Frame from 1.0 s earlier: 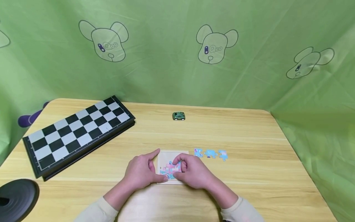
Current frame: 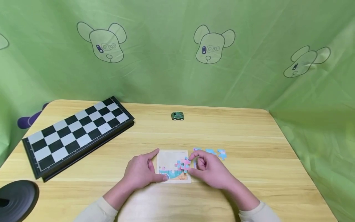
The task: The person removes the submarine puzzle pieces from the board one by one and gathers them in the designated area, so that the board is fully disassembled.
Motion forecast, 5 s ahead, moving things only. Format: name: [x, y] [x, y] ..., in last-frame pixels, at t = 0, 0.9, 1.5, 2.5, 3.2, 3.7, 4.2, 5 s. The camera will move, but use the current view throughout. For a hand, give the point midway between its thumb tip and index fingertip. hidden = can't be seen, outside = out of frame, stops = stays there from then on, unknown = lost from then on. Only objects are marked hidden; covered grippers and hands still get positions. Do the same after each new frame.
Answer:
pink submarine puzzle piece: [185, 164] [208, 167] [211, 166] stops
right hand: [197, 165] [218, 167] [220, 166] [217, 164] [192, 167] [187, 168] stops

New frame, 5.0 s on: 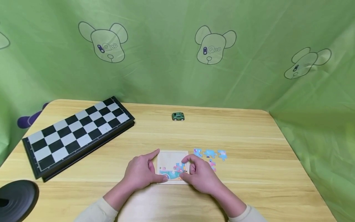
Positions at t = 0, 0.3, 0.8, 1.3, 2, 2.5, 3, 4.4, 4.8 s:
blue and pink puzzle piece: [180, 167] [179, 168] [190, 168] [207, 165] [221, 167] [223, 167] stops
right hand: [190, 168] [189, 168] [199, 169] [217, 166] [230, 167] [233, 167] [227, 165] [177, 170] [174, 174]

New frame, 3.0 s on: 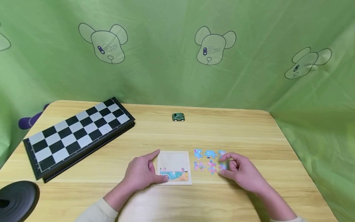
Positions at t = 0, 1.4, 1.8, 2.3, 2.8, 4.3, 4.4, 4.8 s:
teal and orange puzzle piece with white arc: [164, 174] [164, 174] [165, 176] [165, 176] [164, 175] [193, 174] [194, 175] [198, 181]
right hand: [227, 166] [178, 171] [174, 174] [175, 175] [174, 175] [202, 174] [204, 175] [208, 181]

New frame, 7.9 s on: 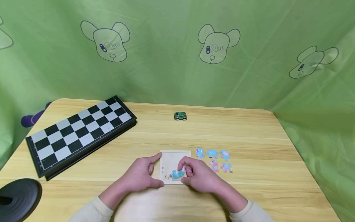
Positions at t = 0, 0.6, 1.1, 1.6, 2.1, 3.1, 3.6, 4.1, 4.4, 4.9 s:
teal puzzle piece: [177, 175] [176, 176] [177, 177] [191, 175] [206, 177] [216, 184] stops
right hand: [189, 175] [187, 176] [187, 178] [201, 176] [216, 178] [226, 184] [218, 177] [199, 173] [195, 172] [193, 172]

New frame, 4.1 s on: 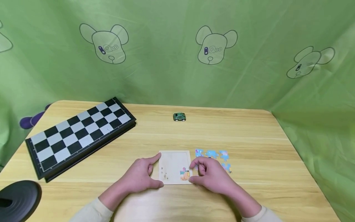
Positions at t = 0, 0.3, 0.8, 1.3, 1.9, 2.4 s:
orange corner puzzle piece: [185, 175] [184, 174] [183, 172] [187, 172] [206, 175] [220, 178]
right hand: [199, 173] [195, 173] [192, 172] [196, 172] [215, 175] [228, 178]

